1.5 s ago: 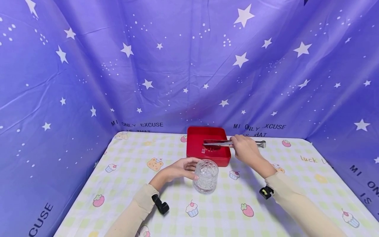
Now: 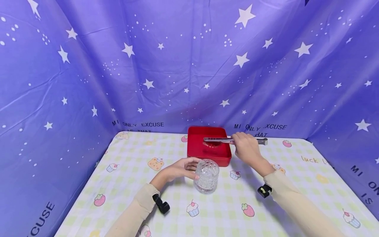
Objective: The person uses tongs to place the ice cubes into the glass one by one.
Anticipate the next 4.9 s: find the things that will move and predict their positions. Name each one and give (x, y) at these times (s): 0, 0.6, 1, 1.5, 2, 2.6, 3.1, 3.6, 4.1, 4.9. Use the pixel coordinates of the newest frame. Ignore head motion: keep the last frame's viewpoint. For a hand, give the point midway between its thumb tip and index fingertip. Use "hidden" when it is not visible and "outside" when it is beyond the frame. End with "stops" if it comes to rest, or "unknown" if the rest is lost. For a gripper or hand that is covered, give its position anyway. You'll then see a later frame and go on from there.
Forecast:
metal tongs: (235, 140) (241, 139) (241, 145) (240, 152) (238, 154) (237, 154) (241, 141) (245, 128) (250, 136) (250, 147)
clear ice cube: (207, 142) (209, 137) (208, 147) (206, 161) (205, 165) hidden hidden hidden hidden hidden
right hand: (238, 140) (245, 137) (246, 144) (244, 151) (243, 153) (241, 153) (246, 141) (253, 131) (258, 140) (259, 152)

